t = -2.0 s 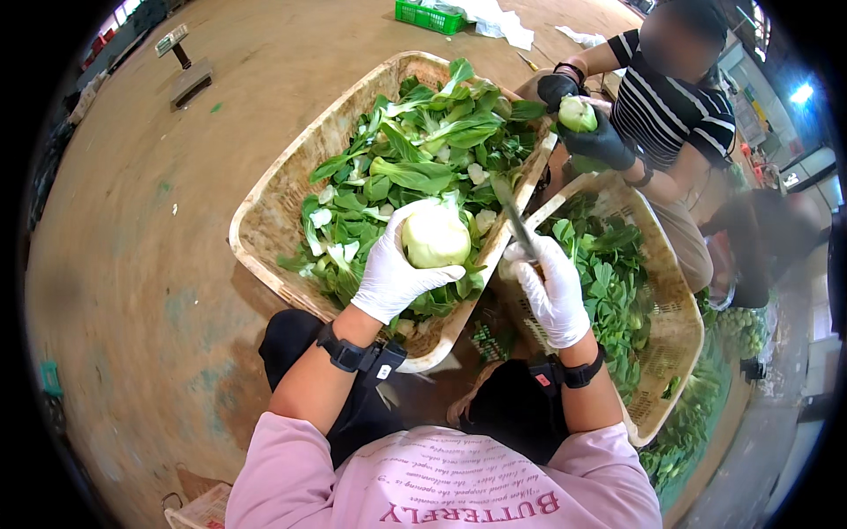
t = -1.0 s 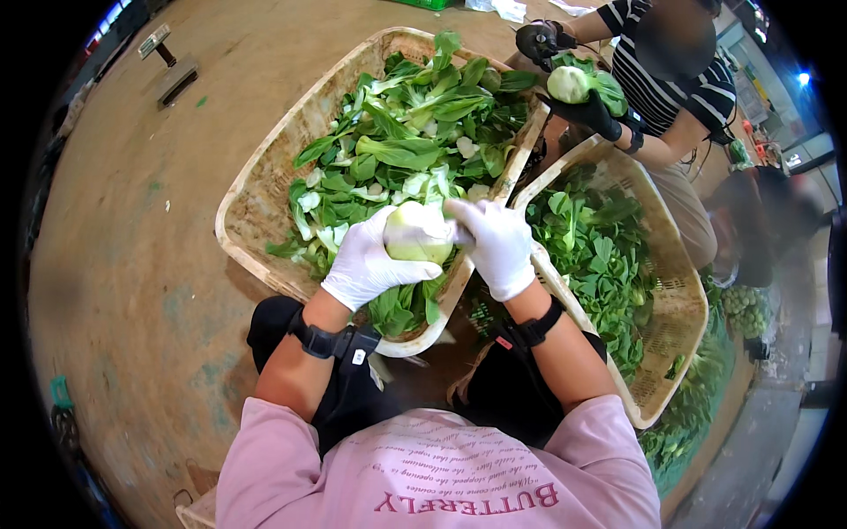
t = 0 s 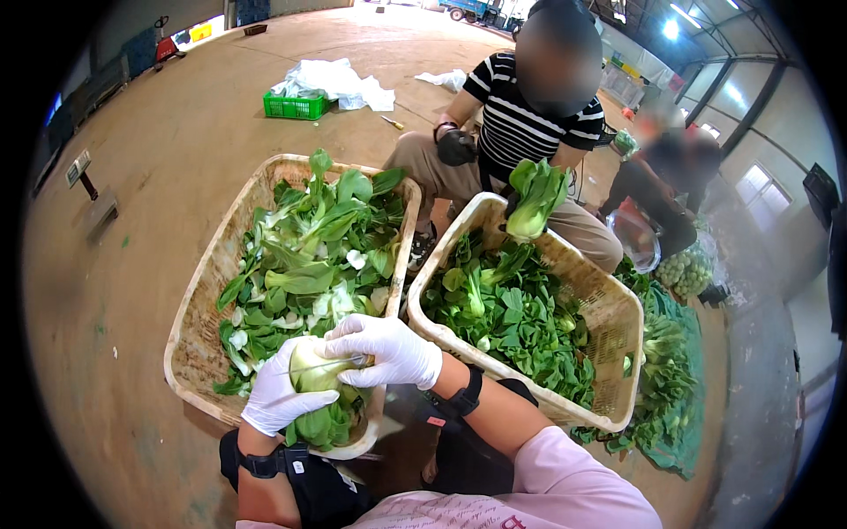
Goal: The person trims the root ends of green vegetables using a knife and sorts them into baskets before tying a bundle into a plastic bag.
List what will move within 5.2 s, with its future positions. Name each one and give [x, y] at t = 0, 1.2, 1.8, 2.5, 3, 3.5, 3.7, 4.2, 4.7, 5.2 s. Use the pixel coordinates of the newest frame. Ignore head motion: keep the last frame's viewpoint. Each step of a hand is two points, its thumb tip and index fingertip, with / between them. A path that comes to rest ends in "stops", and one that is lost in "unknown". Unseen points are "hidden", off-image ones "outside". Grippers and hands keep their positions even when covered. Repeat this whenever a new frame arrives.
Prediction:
knife with wooden handle: [344, 362] [342, 316] [372, 306] [369, 320] [406, 292] [370, 326] [405, 300] [359, 337] [349, 345] [373, 324]
large bok choy: [319, 385] [270, 363] [365, 395] [347, 395] [333, 366] [342, 364] [331, 380] [316, 378] [318, 369] [287, 337]
left hand: [337, 397]/[314, 343] [254, 332]/[242, 307] [303, 371]/[319, 331] [316, 353]/[351, 342] [331, 357]/[305, 316] [362, 379]/[327, 324] [351, 398]/[326, 332] [332, 385]/[322, 338] [345, 382]/[321, 343] [333, 360]/[328, 327]
right hand: [345, 377]/[322, 351] [334, 343]/[323, 332] [374, 360]/[342, 324] [363, 364]/[367, 325] [404, 304]/[385, 304] [372, 365]/[365, 332] [395, 349]/[378, 328] [371, 344]/[358, 326] [367, 347]/[366, 340] [358, 352]/[348, 320]

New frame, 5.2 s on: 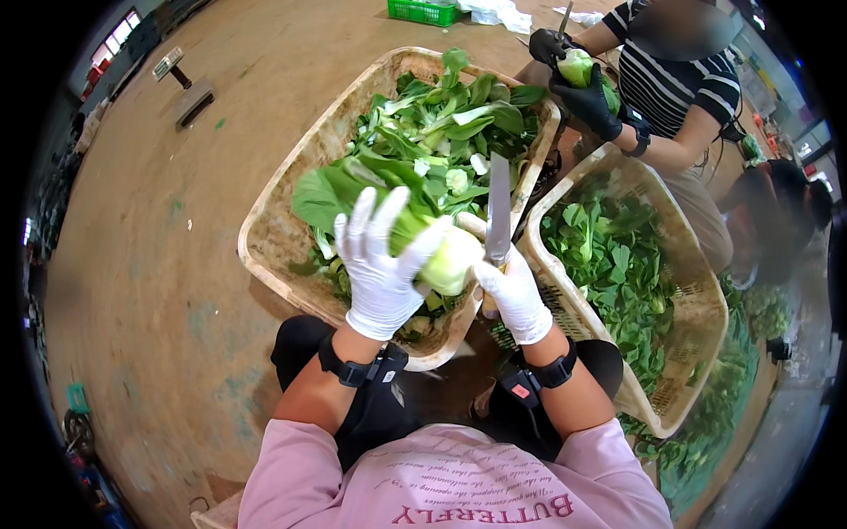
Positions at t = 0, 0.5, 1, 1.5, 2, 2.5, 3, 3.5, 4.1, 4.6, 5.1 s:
knife with wooden handle: [498, 231] [514, 236] [572, 242] [579, 231] [611, 230] [572, 227] [574, 293] [775, 353] [635, 308] [620, 302] [681, 249]
large bok choy: [394, 222] [455, 216] [443, 195] [480, 206] [478, 203] [409, 183] [514, 292] [766, 332] hidden hidden hidden
left hand: [438, 259]/[448, 221] [440, 233]/[438, 223] [430, 251]/[443, 210] [456, 265]/[433, 210] [456, 261]/[434, 208] [448, 274]/[432, 231] [468, 371]/[485, 331] [466, 278]/[468, 255] [455, 282]/[456, 261] [453, 286]/[457, 263] [488, 286]/[496, 288]
right hand: [474, 258]/[468, 220] [485, 269]/[488, 239] [534, 249]/[531, 237] [533, 242]/[541, 221] [581, 220]/[591, 196] [529, 247]/[538, 212] [540, 344]/[559, 252] [763, 339]/[784, 356] [618, 333]/[629, 326] [618, 332]/[622, 322] [634, 272]/[649, 271]

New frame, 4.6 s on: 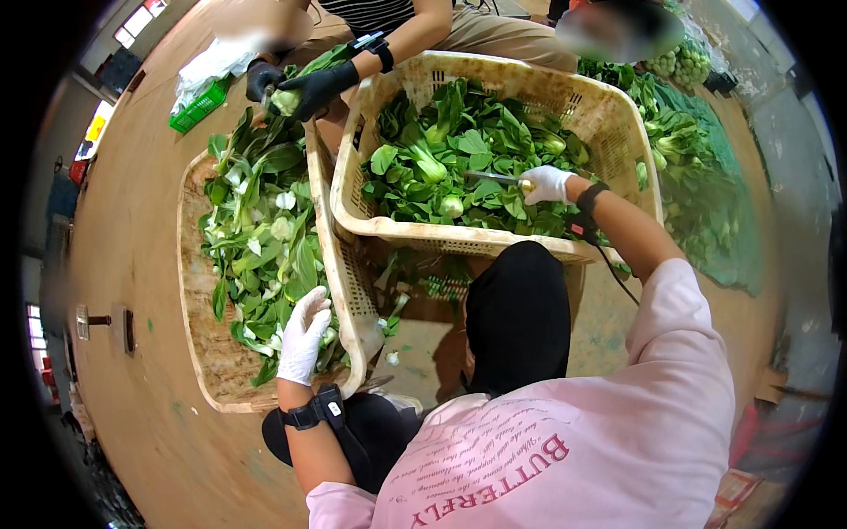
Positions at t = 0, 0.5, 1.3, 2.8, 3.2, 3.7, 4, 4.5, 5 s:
knife with wooden handle: [506, 179] [406, 121] [289, 312] [297, 315] [289, 302] [295, 223] [296, 214] [277, 278] [287, 202]
loose-leaved bok choy: hidden [377, 211] [277, 313] [322, 357] [312, 351] [246, 329] [254, 338] [288, 327] [273, 338]
left hand: [326, 313]/[321, 292] [334, 298]/[354, 286] [301, 316]/[268, 305] [328, 357]/[313, 323] [322, 351]/[296, 318] [200, 345]/[207, 301] [213, 342]/[221, 302] [303, 316]/[271, 295] [242, 333]/[256, 289]
right hand: [527, 205]/[525, 192] [384, 192]/[398, 176] [304, 303]/[286, 298] [325, 338]/[314, 318] [323, 326]/[310, 309] [298, 255]/[295, 240] [303, 250]/[296, 245] [298, 315]/[276, 288] [292, 246]/[278, 226]

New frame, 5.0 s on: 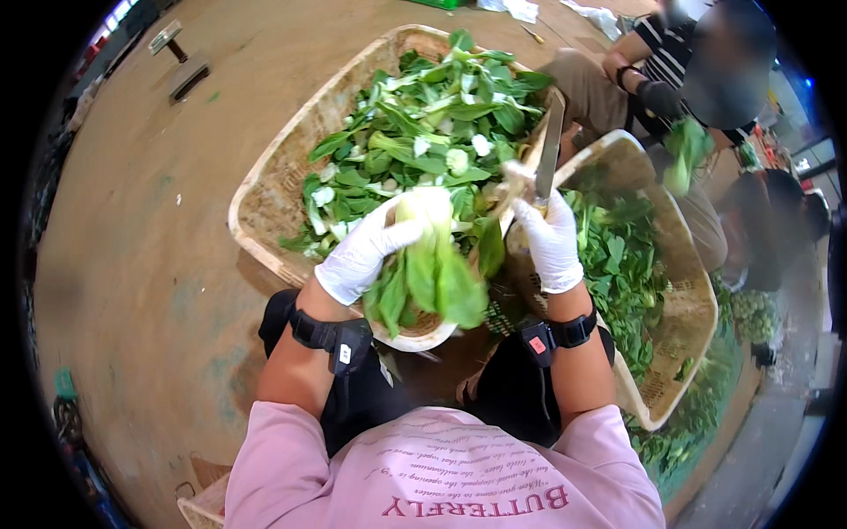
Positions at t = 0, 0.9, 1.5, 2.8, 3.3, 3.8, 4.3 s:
knife with wooden handle: [545, 172] [490, 175] [463, 199] [491, 188] [497, 216] [671, 307] [630, 330]
loose-leaved bok choy: [427, 254] [423, 245] [440, 264] [440, 270] [380, 203] hidden hidden
left hand: [420, 224]/[440, 194] [419, 219]/[421, 195] [440, 226]/[447, 213] [425, 235]/[446, 213] [344, 175]/[325, 162] [388, 204]/[383, 180] [402, 219]/[400, 200]
right hand: [511, 203]/[511, 174] [483, 212]/[480, 207] [450, 249]/[459, 204] [477, 242]/[473, 235] [486, 228]/[481, 215] [650, 323]/[659, 322] [623, 344]/[628, 335]

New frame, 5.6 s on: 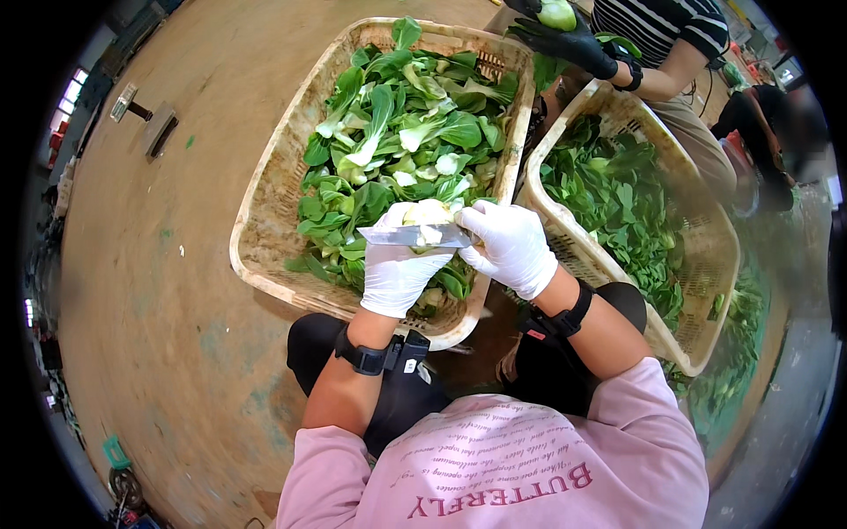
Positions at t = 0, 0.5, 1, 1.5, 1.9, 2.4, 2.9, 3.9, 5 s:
knife with wooden handle: [434, 235] [496, 156] [496, 149] [534, 145] [500, 178] [574, 203] [513, 188] [507, 171] [485, 211]
small bok choy: [429, 227] [443, 254] [457, 241] [464, 225] [432, 198] [496, 178] [443, 198] [441, 170] [424, 187]
left hand: [461, 246]/[439, 217] [435, 237]/[431, 200] [419, 211]/[431, 196] [450, 255]/[441, 197] [442, 238]/[463, 208] [469, 233]/[429, 188] [463, 229]/[450, 206] [427, 210]/[365, 172] [417, 213]/[391, 193]
right hand: [464, 239]/[471, 225] [474, 210]/[465, 189] [478, 194]/[471, 182] [510, 162]/[503, 166] [484, 228]/[479, 189] [530, 255]/[541, 199] [490, 232]/[492, 203] [472, 213]/[480, 179] [474, 209]/[458, 205]

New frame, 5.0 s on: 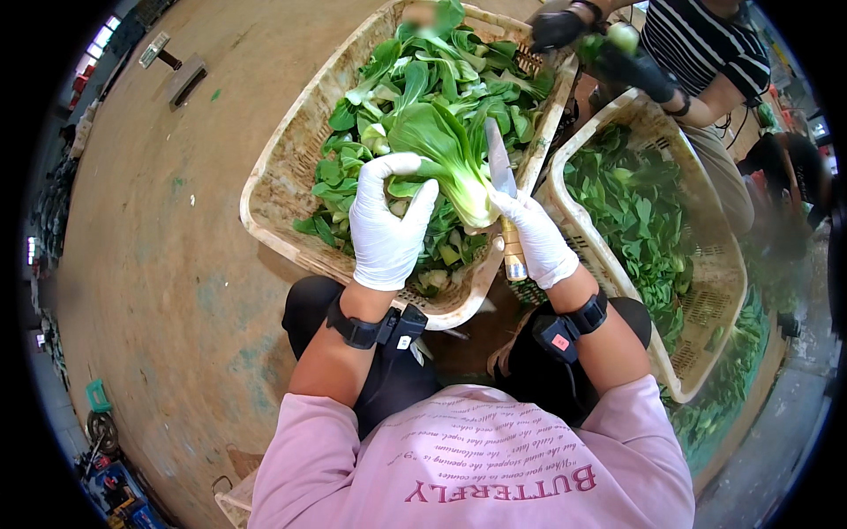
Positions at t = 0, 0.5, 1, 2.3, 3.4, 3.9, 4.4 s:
knife with wooden handle: [504, 196] [543, 189] [498, 199] hidden [454, 175] [771, 313] [643, 199]
small bok choy: [447, 161] [521, 122] [449, 185] [462, 220] [459, 220] [753, 270] hidden
left hand: [436, 186]/[413, 161] [470, 266]/[493, 255] [458, 241]/[461, 164] [472, 244]/[452, 201] [469, 247]/[459, 191] [427, 208]/[420, 170] [428, 278]/[423, 261]
right hand: [494, 191]/[478, 186] [543, 154]/[517, 152] [491, 194]/[476, 204] [457, 243]/[467, 180] [474, 226]/[475, 185] [769, 299]/[764, 298] [644, 221]/[627, 184]

